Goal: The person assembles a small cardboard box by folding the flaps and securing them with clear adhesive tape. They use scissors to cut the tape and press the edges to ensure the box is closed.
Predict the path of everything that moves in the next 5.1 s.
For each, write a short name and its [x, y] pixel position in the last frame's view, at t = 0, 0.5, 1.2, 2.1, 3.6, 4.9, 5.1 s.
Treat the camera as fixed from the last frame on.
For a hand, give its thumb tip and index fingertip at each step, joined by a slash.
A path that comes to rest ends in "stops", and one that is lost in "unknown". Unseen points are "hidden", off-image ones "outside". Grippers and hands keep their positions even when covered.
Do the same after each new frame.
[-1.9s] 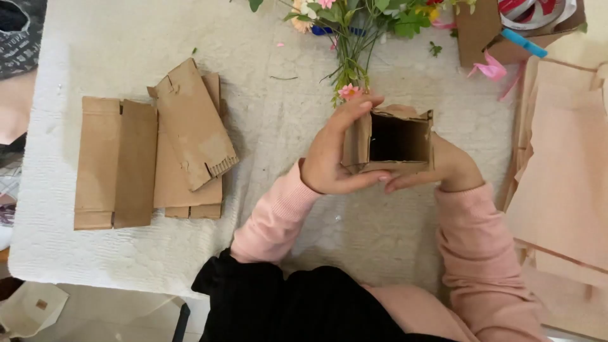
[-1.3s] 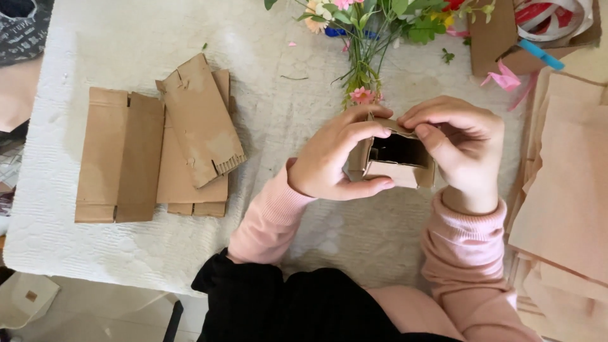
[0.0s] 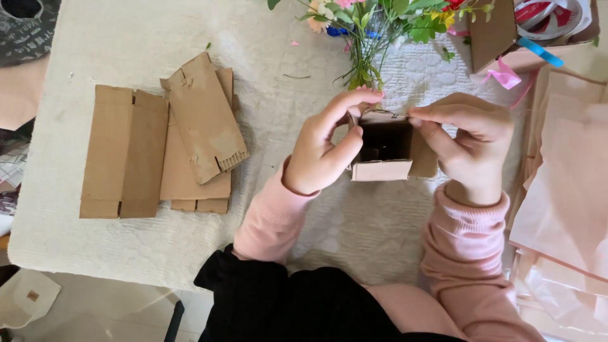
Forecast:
small brown cardboard box: [389, 147] [397, 147] [396, 145] [385, 145] [379, 193] [374, 207] [377, 204]
left hand: [356, 129]/[378, 99] [384, 114]/[380, 120] [383, 112]/[385, 111] [380, 103]/[372, 110] [378, 123]/[375, 124] [371, 136]/[378, 120] [372, 135]/[375, 135]
right hand: [415, 113]/[413, 112] [412, 117]/[414, 107] [412, 115]/[412, 102] [402, 109]/[397, 103] [398, 138]/[389, 120] [392, 143]/[383, 134] [387, 140]/[386, 133]

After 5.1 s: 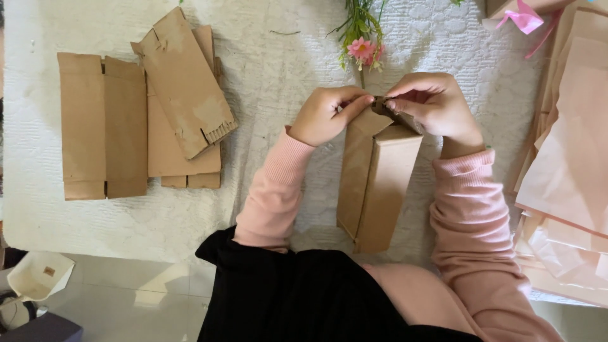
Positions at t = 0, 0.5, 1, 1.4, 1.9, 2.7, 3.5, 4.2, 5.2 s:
small brown cardboard box: [377, 176] [382, 180] [384, 185] [381, 184] [378, 183] [377, 181] [380, 176] [455, 74] [394, 67]
left hand: [370, 99]/[374, 99] [378, 102]/[363, 119] [384, 111]/[379, 120] [381, 109]/[376, 116] [377, 102]/[377, 112] [376, 102]/[371, 115] [372, 96]/[333, 119] [384, 118]/[360, 127] [362, 117]/[348, 126]
right hand: [388, 104]/[386, 96] [392, 85]/[388, 105] [410, 111]/[398, 111] [396, 112]/[392, 109] [387, 103]/[388, 108] [387, 105]/[392, 110] [434, 74]/[424, 105] [457, 130]/[437, 131] [377, 122]/[411, 89]

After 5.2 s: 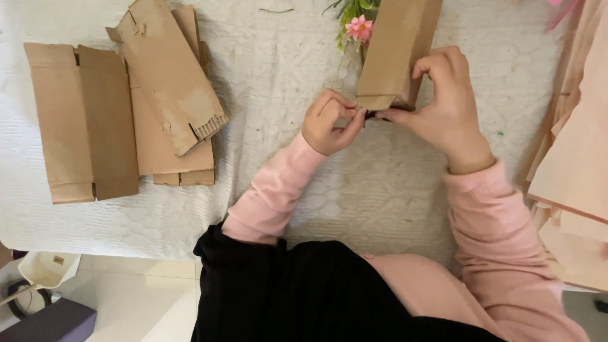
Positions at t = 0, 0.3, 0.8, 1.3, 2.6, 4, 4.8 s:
small brown cardboard box: [397, 52] [398, 64] [392, 65] [386, 60] [385, 53] [390, 48] [400, 58]
left hand: [362, 109]/[347, 119] [365, 106]/[352, 117] [368, 103]/[378, 95] [366, 95]/[369, 90] [369, 97]/[366, 97] [373, 97]/[376, 90] [391, 146]/[380, 78]
right hand: [378, 113]/[416, 77] [403, 107]/[421, 84] [396, 98]/[396, 100] [386, 93]/[390, 90] [392, 92]/[402, 87] [387, 96]/[395, 94] [411, 89]/[422, 82]

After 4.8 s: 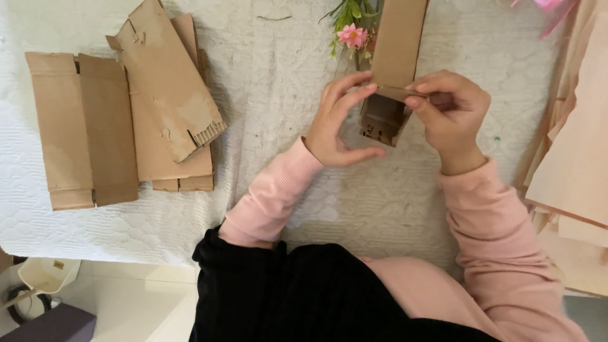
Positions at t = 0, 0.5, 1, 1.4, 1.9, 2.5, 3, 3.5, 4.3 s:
small brown cardboard box: [396, 66] [397, 80] [396, 77] [399, 80] [395, 80] [392, 89] [406, 101] [402, 109] [416, 125]
left hand: [388, 153]/[376, 86] [387, 135]/[383, 104] [384, 141]/[370, 85] [390, 148]/[380, 94] [379, 139]/[372, 87] [378, 146]/[350, 79] [395, 152]/[363, 79] [391, 150]/[357, 112] [417, 182]/[392, 144]
right hand: [408, 97]/[419, 90] [439, 102]/[449, 87] [402, 144]/[435, 80] [406, 124]/[440, 83] [421, 132]/[425, 89] [454, 124]/[455, 143] [468, 90]/[465, 120] [459, 99]/[465, 133] [490, 102]/[493, 100]

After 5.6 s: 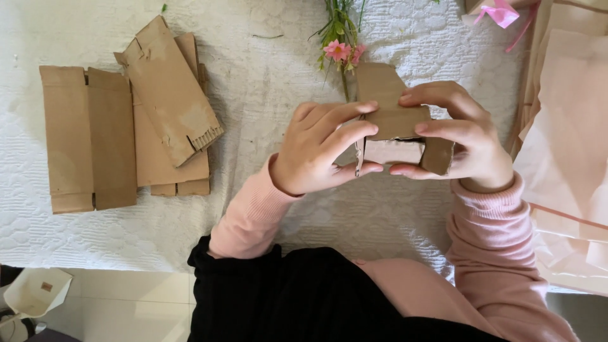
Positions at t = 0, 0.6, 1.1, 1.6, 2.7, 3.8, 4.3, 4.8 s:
small brown cardboard box: [394, 123] [406, 142] [394, 152] [391, 146] [392, 148] [398, 142] [381, 145] [374, 155]
left hand: [387, 166]/[372, 130] [397, 166]/[375, 141] [380, 159]/[363, 145] [382, 180]/[355, 142] [386, 184]/[361, 144] [393, 176]/[364, 138] [373, 182]/[362, 136] [365, 194]/[346, 146]
right hand: [396, 176]/[416, 128] [407, 188]/[426, 133] [394, 198]/[413, 144] [393, 197]/[411, 135] [395, 196]/[414, 137] [397, 177]/[418, 126] [392, 191]/[408, 129] [383, 195]/[403, 139]

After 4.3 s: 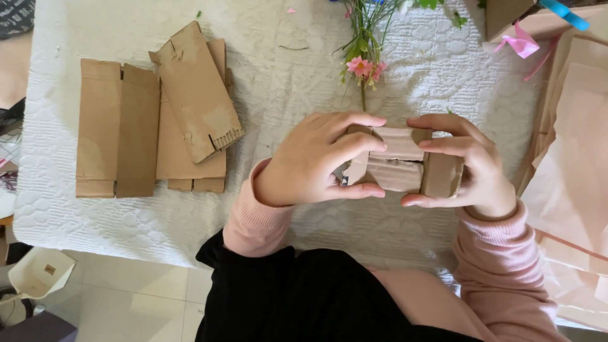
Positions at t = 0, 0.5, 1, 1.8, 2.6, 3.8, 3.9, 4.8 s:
small brown cardboard box: [397, 160] [389, 169] [395, 168] [395, 169] [391, 139] [406, 150] [407, 151] [409, 146]
left hand: [386, 195]/[380, 150] [377, 206]/[364, 158] [382, 204]/[365, 162] [382, 208]/[372, 159] [378, 178]/[369, 125] [402, 205]/[400, 152] [404, 205]/[401, 149] [399, 185]/[402, 135]
right hand: [404, 205]/[424, 146] [394, 209]/[419, 156] [401, 206]/[430, 161] [404, 215]/[423, 162] [398, 180]/[420, 128] [401, 174]/[424, 139] [398, 178]/[422, 140] [402, 176]/[431, 136]

